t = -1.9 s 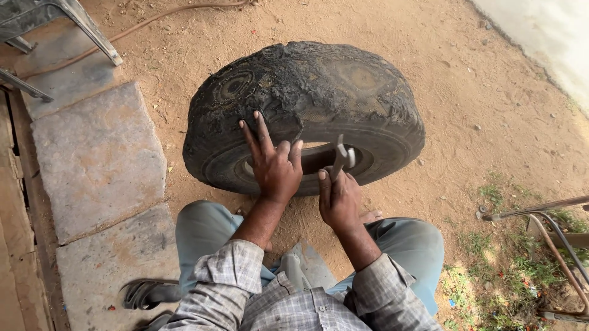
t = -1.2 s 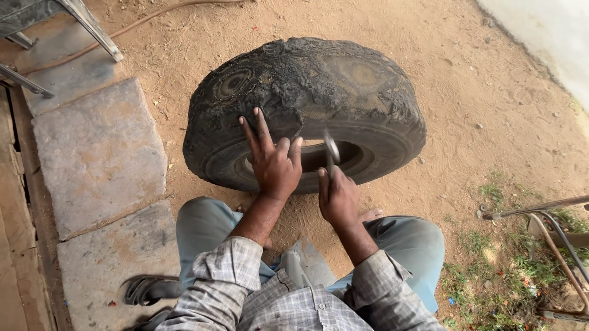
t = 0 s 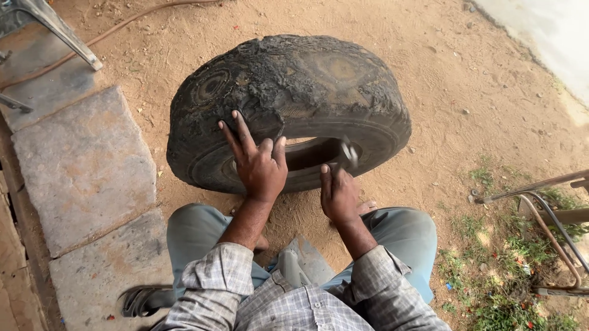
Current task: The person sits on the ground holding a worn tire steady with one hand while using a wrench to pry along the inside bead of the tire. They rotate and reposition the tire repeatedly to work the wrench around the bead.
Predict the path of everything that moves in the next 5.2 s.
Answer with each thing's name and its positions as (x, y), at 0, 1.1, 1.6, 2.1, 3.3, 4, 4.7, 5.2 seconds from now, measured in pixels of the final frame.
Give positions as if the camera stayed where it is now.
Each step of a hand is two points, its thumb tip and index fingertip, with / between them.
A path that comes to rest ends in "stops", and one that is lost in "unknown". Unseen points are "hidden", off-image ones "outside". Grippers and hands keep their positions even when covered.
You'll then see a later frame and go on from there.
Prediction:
worn black tire: (290, 110) (293, 113) (296, 111) (299, 108) (306, 92) (305, 96) (294, 83) (295, 85)
silver open-end wrench: (341, 162) (283, 138) (278, 125) (266, 135) (253, 64) (244, 70) (232, 43) (233, 47)
left hand: (283, 137)/(271, 146) (280, 138)/(272, 146) (278, 138)/(275, 143) (277, 136)/(263, 146) (271, 69)/(260, 87) (265, 72)/(255, 89) (253, 50)/(245, 65) (252, 54)/(244, 62)
right hand: (324, 168)/(327, 174) (288, 169)/(297, 176) (279, 160)/(283, 157) (293, 166)/(285, 162) (267, 121)/(260, 129) (259, 143)/(250, 149) (262, 144)/(251, 150) (241, 120)/(230, 126)

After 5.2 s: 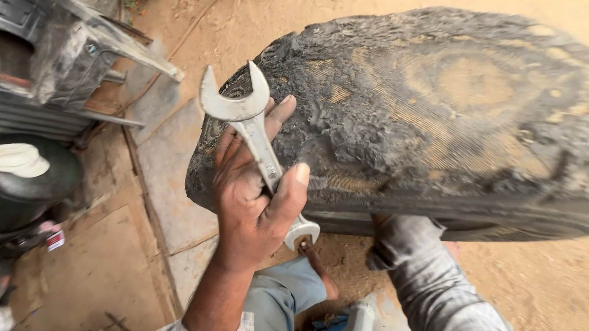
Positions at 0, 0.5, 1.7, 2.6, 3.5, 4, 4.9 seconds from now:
worn black tire: (405, 133) (319, 187) (311, 183) (328, 184) (332, 184) (336, 198) (340, 195)
silver open-end wrench: (265, 156) (288, 171) (298, 191) (297, 195) (297, 195) (297, 210) (288, 213)
left hand: (303, 170)/(289, 176) (305, 184)/(295, 195) (306, 204)/(302, 206) (309, 207)/(302, 207) (307, 205)/(303, 202) (310, 219)/(310, 211) (303, 217)/(303, 216)
right hand: (319, 157)/(305, 162) (319, 279)/(314, 268) (362, 210)/(424, 124) (367, 209)/(428, 125) (357, 203)/(429, 122) (346, 201)/(438, 130) (350, 205)/(428, 127)

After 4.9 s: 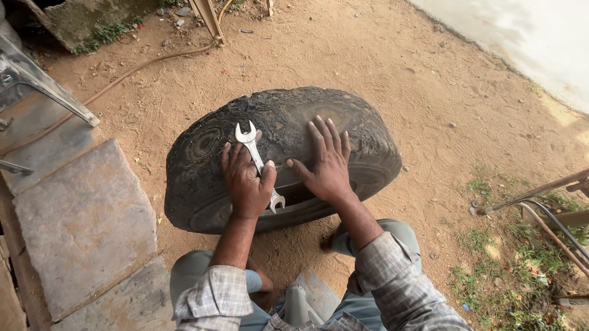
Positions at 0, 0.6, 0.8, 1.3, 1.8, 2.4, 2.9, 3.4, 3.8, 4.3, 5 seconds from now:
worn black tire: (283, 154) (283, 160) (281, 159) (278, 163) (273, 160) (273, 162) (274, 161) (277, 162) (284, 162) (278, 165) (283, 160)
silver open-end wrench: (260, 166) (257, 169) (257, 171) (257, 171) (256, 170) (256, 169) (255, 171) (255, 170) (256, 168) (354, 201) (336, 207)
left hand: (270, 163)/(267, 170) (266, 166)/(262, 158) (266, 168)/(265, 168) (264, 168)/(263, 165) (265, 167)/(262, 177) (264, 166)/(263, 175) (263, 167)/(263, 171) (262, 166)/(256, 146) (266, 166)/(265, 169) (266, 163)/(260, 184) (276, 167)/(258, 181)
right hand: (288, 162)/(312, 122) (295, 165)/(309, 126) (295, 166)/(308, 127) (296, 166)/(306, 129) (290, 169)/(306, 128) (283, 171)/(307, 128) (300, 169)/(308, 131) (292, 195)/(297, 176) (260, 213)/(271, 209) (322, 215)/(316, 222) (317, 211)/(319, 216)

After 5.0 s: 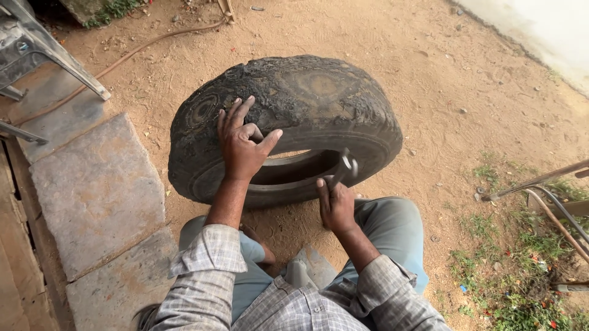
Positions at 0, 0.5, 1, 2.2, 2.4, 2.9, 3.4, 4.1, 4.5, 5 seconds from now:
worn black tire: (286, 125) (291, 123) (291, 123) (296, 122) stops
silver open-end wrench: (340, 175) (328, 161) (353, 184) (363, 184) (353, 164) (359, 171) (336, 172) (360, 183) (366, 186) (368, 170)
left hand: (279, 132)/(261, 146) (281, 130)/(260, 145) (281, 130)/(260, 144) (279, 130)/(257, 145) (277, 130)/(255, 145) (274, 132)/(254, 144) (286, 120)/(261, 99) (281, 117)/(257, 97) (280, 116)/(255, 96) (285, 115)/(260, 95)
right hand: (320, 179)/(322, 184) (325, 175)/(329, 182) (332, 175)/(332, 177) (337, 165)/(332, 172) (332, 169)/(332, 177) (335, 168)/(336, 173) (322, 172)/(329, 180) (332, 167)/(333, 177) (342, 163)/(338, 170) (335, 170)/(333, 179)

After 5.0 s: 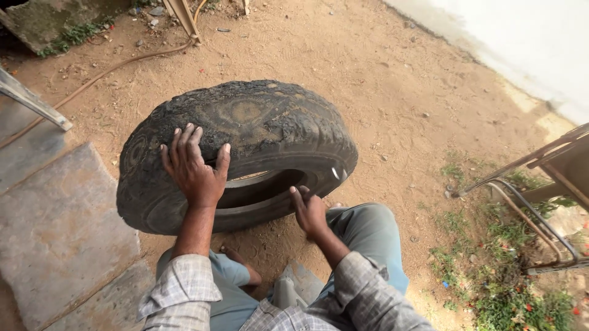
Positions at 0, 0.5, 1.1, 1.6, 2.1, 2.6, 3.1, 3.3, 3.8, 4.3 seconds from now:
worn black tire: (239, 151) (238, 154) (234, 157) (232, 156) (234, 156) (233, 154) (232, 155) (228, 154) (230, 152) (241, 149)
silver open-end wrench: (322, 187) (302, 198) (293, 219) (271, 193) (311, 208) (319, 174) (283, 120) (270, 130) (278, 125) (275, 128)
left hand: (227, 146)/(200, 129) (230, 146)/(202, 130) (228, 150)/(201, 134) (228, 149)/(200, 134) (228, 150)/(199, 135) (259, 165)/(233, 135) (255, 166)/(250, 145) (257, 166)/(252, 151) (270, 162)/(267, 148) (273, 158)/(268, 149)
right hand: (289, 191)/(291, 199) (279, 193)/(283, 201) (263, 201)/(270, 205) (261, 206)/(270, 205) (284, 192)/(288, 196) (297, 181)/(301, 194) (280, 112)/(283, 116) (277, 116)/(283, 120) (284, 112)/(288, 118) (284, 113)/(288, 118)

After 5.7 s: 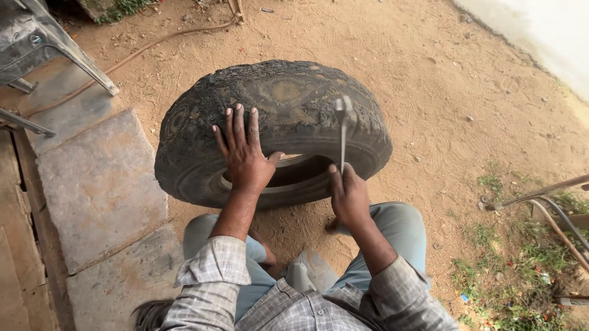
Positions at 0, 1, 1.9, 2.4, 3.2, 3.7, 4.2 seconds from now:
worn black tire: (273, 131) (278, 129) (273, 132) (278, 132) (289, 131) (285, 135) (282, 133)
silver open-end wrench: (343, 145) (335, 160) (325, 173) (363, 194) (344, 211) (314, 203) (335, 176)
left hand: (282, 154)/(253, 110) (289, 154)/(263, 110) (284, 156)/(255, 112) (284, 155)/(256, 111) (253, 107)/(244, 110) (290, 88)/(269, 76) (293, 84)/(271, 72)
right hand: (327, 171)/(331, 178) (320, 177)/(323, 181) (316, 189)/(325, 202) (336, 174)/(330, 185) (341, 188)/(342, 184) (313, 190)/(316, 199) (323, 187)/(319, 197)

